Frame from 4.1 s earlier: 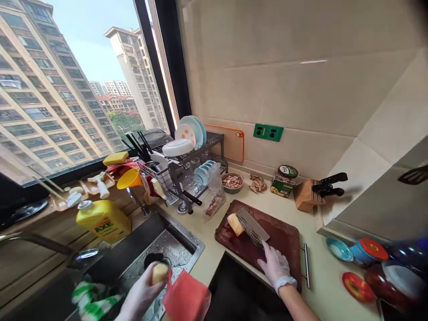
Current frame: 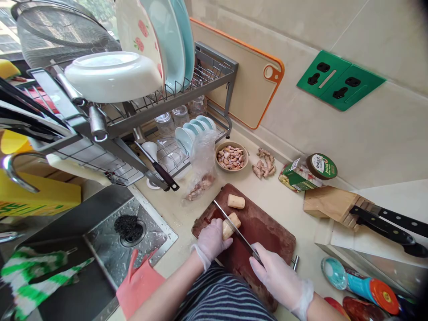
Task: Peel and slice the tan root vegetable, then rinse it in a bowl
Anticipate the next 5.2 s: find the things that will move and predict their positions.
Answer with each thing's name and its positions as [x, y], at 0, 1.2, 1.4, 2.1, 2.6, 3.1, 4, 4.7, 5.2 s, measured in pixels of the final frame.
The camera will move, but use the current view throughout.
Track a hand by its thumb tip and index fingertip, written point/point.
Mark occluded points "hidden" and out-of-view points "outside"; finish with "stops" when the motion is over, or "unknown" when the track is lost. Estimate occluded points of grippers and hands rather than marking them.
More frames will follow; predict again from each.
long peeled tan root piece: [229, 226] [228, 235] [228, 235] [228, 235] [229, 234] [228, 234] [229, 237] stops
cleaver with dark handle: [239, 233] [258, 254] [253, 263] [250, 262] [245, 255] [252, 260] [250, 256] [259, 265] [260, 267]
left hand: [229, 240]/[221, 229] [223, 246]/[221, 226] [226, 245]/[224, 236] [227, 244]/[224, 235] [227, 243]/[224, 237] [226, 243]/[223, 228] [230, 249]/[227, 227] stops
right hand: [252, 257]/[249, 257] [270, 285]/[261, 272] [269, 294]/[261, 280] [268, 294]/[261, 281] [260, 277]/[253, 273] [267, 288]/[258, 273] [262, 283]/[255, 272] [280, 297]/[270, 281] [280, 294]/[269, 277]

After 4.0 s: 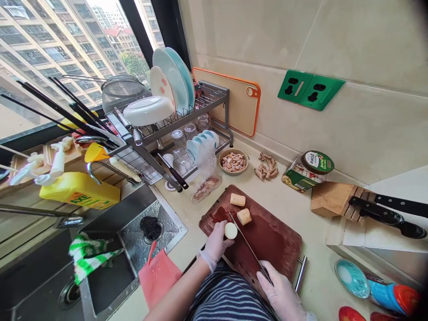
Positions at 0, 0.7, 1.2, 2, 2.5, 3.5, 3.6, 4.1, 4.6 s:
cleaver with dark handle: [249, 247] [256, 253] [258, 255] [256, 250] [258, 256] [254, 251] [254, 250] [259, 257] [258, 256]
right hand: [259, 270]/[256, 264] [273, 280]/[267, 269] [274, 278]/[267, 267] [271, 273]/[266, 268] [273, 280]/[267, 272] [268, 271]/[263, 270] [265, 269]/[262, 271] [272, 280]/[269, 277] [272, 281]/[269, 277]

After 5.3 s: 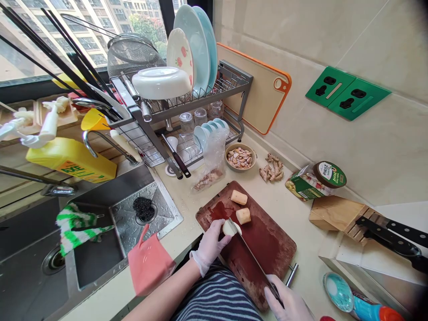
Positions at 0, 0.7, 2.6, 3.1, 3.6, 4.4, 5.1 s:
cleaver with dark handle: [254, 257] [248, 254] hidden hidden [248, 266] [245, 269] [244, 256]
left hand: [228, 236]/[228, 223] [228, 236]/[227, 222] [243, 226]/[247, 228] [229, 221]/[235, 216] [228, 230]/[225, 225] stops
right hand: [267, 287]/[262, 281] [260, 280]/[255, 275] unknown

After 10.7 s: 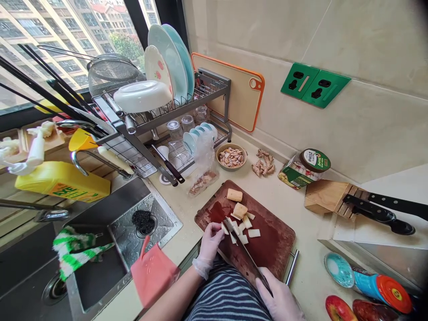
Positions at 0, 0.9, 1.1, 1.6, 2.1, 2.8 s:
long peeled tan root piece: [225, 228] [225, 228] [225, 227] [224, 229] [225, 230] [240, 236]
cleaver with dark handle: [247, 253] [244, 259] [244, 259] [243, 257] [239, 258] [270, 268]
left hand: [226, 229]/[221, 229] [226, 227]/[221, 230] [226, 228]/[221, 229] [225, 231]/[217, 230] [225, 234]/[222, 228] [246, 226]/[249, 222]
right hand: [258, 276]/[253, 274] [256, 286]/[251, 283] [255, 283]/[251, 283] [254, 283]/[249, 280] [248, 281]/[244, 279] [286, 302]/[282, 283]

